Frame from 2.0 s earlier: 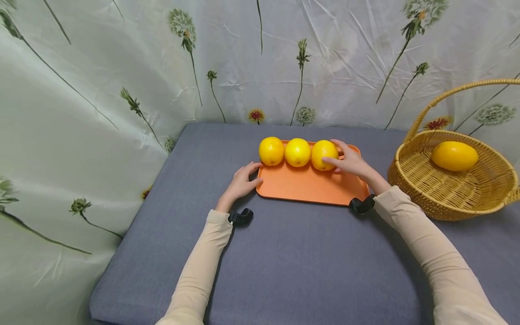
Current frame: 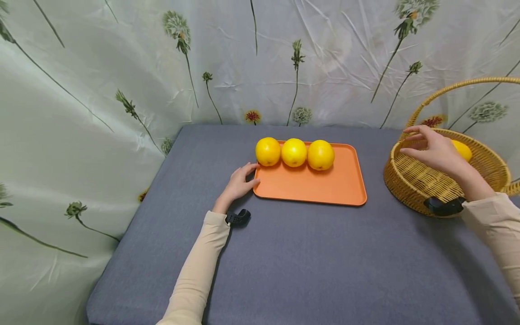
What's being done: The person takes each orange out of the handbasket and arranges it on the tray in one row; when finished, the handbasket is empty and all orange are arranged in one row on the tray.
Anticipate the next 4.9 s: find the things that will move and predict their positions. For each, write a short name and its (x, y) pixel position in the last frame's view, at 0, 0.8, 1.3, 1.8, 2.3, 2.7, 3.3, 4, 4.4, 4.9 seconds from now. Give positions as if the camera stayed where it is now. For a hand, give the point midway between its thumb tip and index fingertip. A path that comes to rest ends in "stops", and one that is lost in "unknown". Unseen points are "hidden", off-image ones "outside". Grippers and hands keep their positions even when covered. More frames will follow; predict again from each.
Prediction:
orange: (455, 152) (455, 152) (455, 152) (445, 153) (448, 155) (449, 157) (439, 147) (433, 146) (423, 144) (403, 141)
right hand: (402, 141) (438, 134) (445, 139) (443, 151) (449, 154) (452, 153) (438, 139) (432, 136) (425, 134) (409, 136)

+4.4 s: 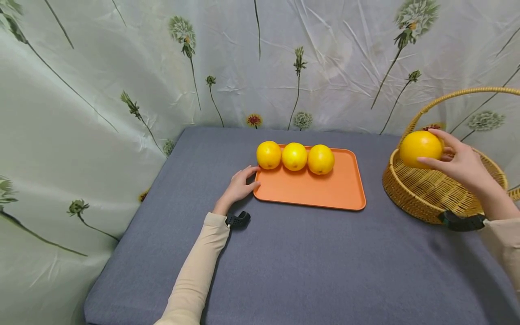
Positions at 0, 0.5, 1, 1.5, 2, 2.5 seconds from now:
orange: (421, 150) (402, 147) (375, 152) (354, 161) (349, 163) hidden
right hand: (424, 141) (407, 142) (378, 146) (355, 154) (346, 156) unknown

